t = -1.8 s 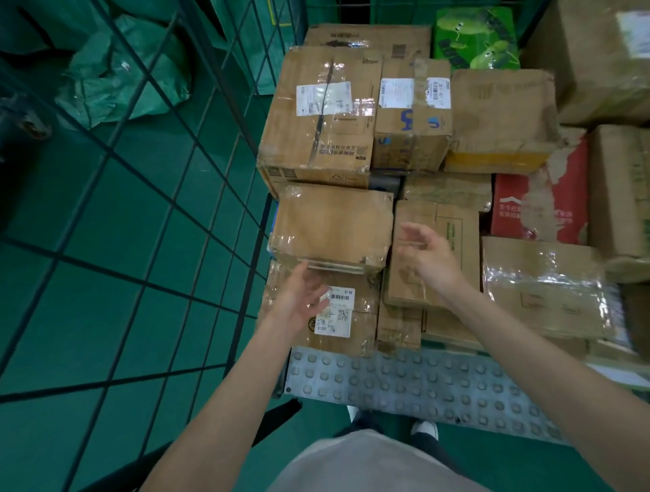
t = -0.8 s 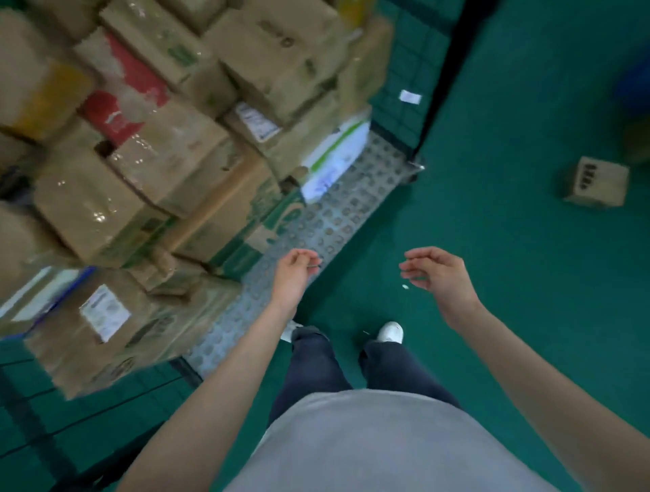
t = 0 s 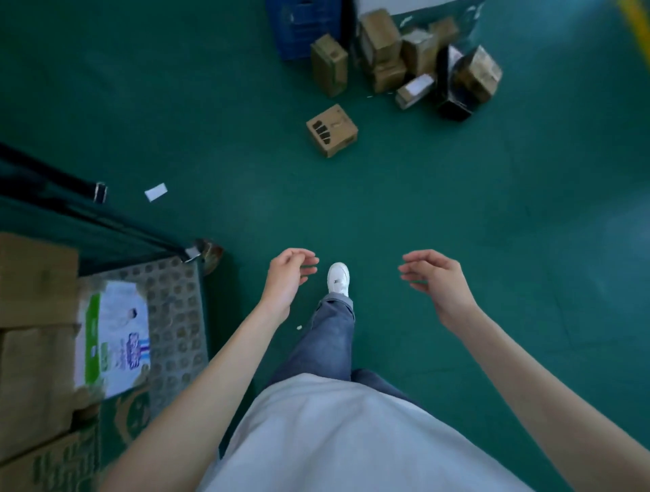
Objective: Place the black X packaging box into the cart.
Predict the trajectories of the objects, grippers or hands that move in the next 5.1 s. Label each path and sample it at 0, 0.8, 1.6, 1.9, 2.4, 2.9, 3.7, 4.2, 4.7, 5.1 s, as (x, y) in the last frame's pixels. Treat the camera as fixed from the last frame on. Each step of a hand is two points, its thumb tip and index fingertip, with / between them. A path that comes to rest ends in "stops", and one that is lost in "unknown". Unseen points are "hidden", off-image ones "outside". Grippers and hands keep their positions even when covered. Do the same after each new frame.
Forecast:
black box with yellow X logo: (452, 89) (452, 89) (452, 89) (452, 89) (451, 88) (464, 58) outside outside (453, 52) (414, 162)
left hand: (298, 259)/(313, 257) (432, 47)/(448, 44) outside outside/(474, 1) (454, 88)/(434, 87) (468, 46)/(443, 58) outside outside (476, 54)/(448, 83) (467, 180)/(433, 208)
right hand: (413, 268)/(405, 262) (521, 70)/(517, 57) outside (536, 12)/(536, 3) (474, 106)/(475, 113) (487, 73)/(487, 75) outside outside outside/(469, 24) (449, 91)/(414, 128)

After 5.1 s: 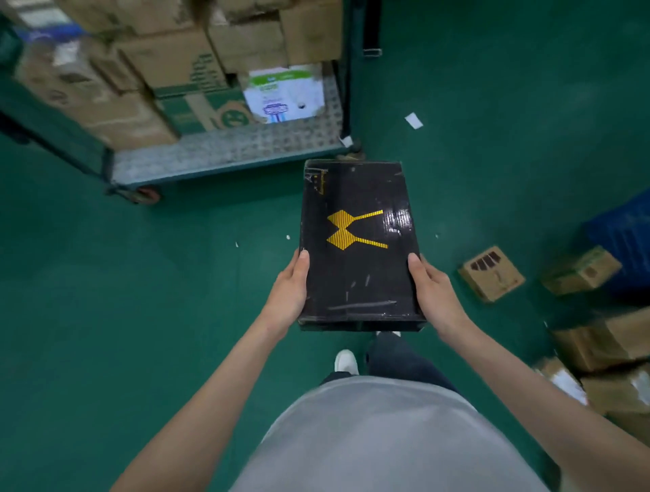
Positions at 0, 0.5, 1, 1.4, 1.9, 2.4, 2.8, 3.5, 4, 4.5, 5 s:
black box with yellow X logo: (360, 243) (268, 98) (190, 4) outside outside outside outside outside outside outside outside
left hand: (309, 247)/(311, 251) (215, 109)/(226, 114) (143, 19)/(161, 28) outside outside outside outside outside outside outside outside
right hand: (411, 252)/(402, 253) (312, 88)/(317, 98) outside/(234, 7) outside outside outside outside outside outside outside outside

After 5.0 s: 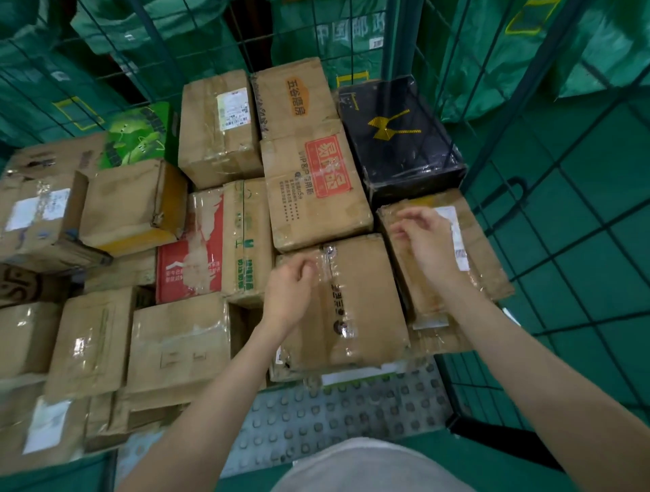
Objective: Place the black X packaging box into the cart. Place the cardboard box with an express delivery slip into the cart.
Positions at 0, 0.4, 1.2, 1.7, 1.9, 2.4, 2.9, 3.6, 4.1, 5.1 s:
left hand: (307, 262)/(319, 259) (260, 334)/(278, 336) outside outside outside outside unknown
right hand: (405, 225)/(397, 219) (379, 319)/(370, 319) outside outside unknown

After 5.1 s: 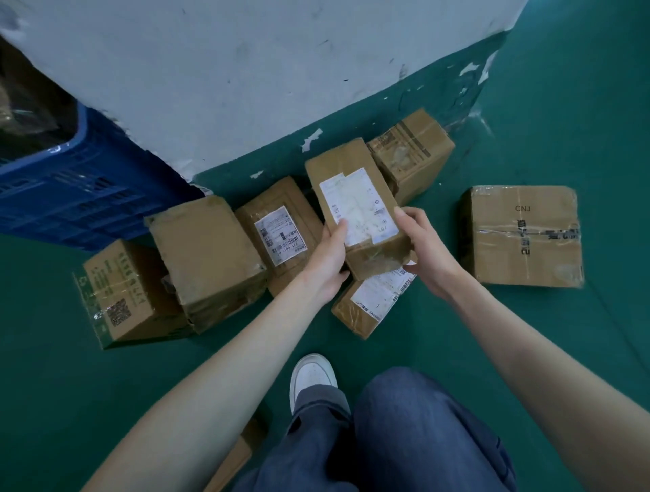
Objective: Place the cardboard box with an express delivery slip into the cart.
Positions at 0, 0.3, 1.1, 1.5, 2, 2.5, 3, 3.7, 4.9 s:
cardboard box with taped delivery slip: (357, 208) (374, 180) hidden hidden hidden hidden hidden hidden hidden
left hand: (344, 221)/(344, 219) (346, 198)/(337, 186) unknown
right hand: (390, 213)/(387, 217) (411, 206)/(413, 182) unknown

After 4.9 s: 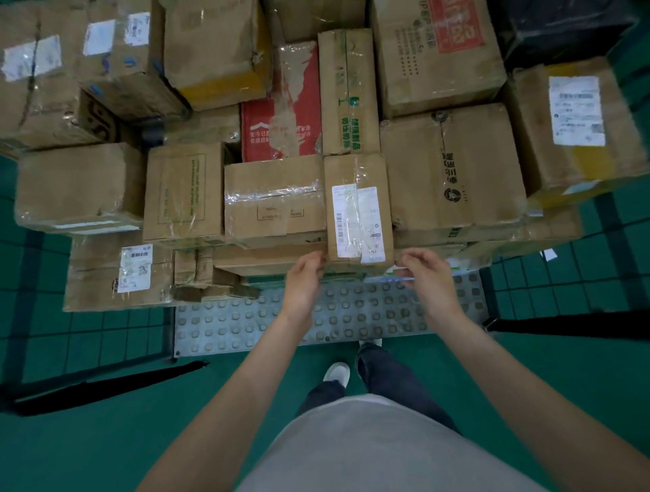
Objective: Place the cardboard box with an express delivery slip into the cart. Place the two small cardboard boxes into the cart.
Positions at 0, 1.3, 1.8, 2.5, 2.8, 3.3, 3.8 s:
left hand: (317, 255)/(327, 254) outside outside outside outside outside outside
right hand: (403, 258)/(399, 256) outside outside outside outside outside outside

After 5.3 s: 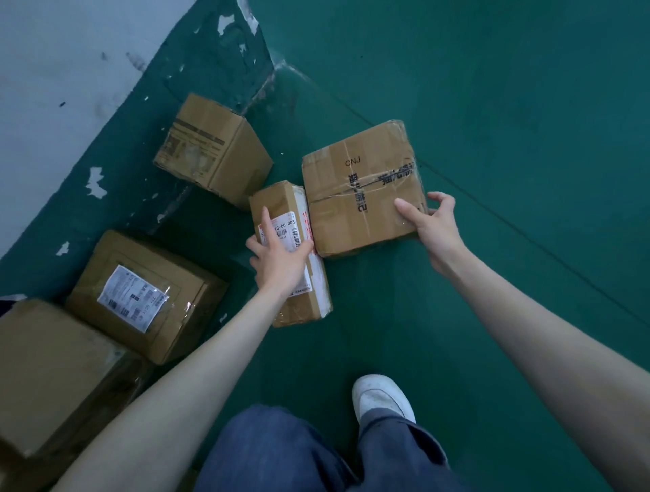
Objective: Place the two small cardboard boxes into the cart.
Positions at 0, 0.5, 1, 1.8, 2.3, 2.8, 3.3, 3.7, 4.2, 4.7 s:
narrow cardboard box with red-and-white label: (290, 254) outside hidden hidden hidden hidden hidden hidden hidden hidden

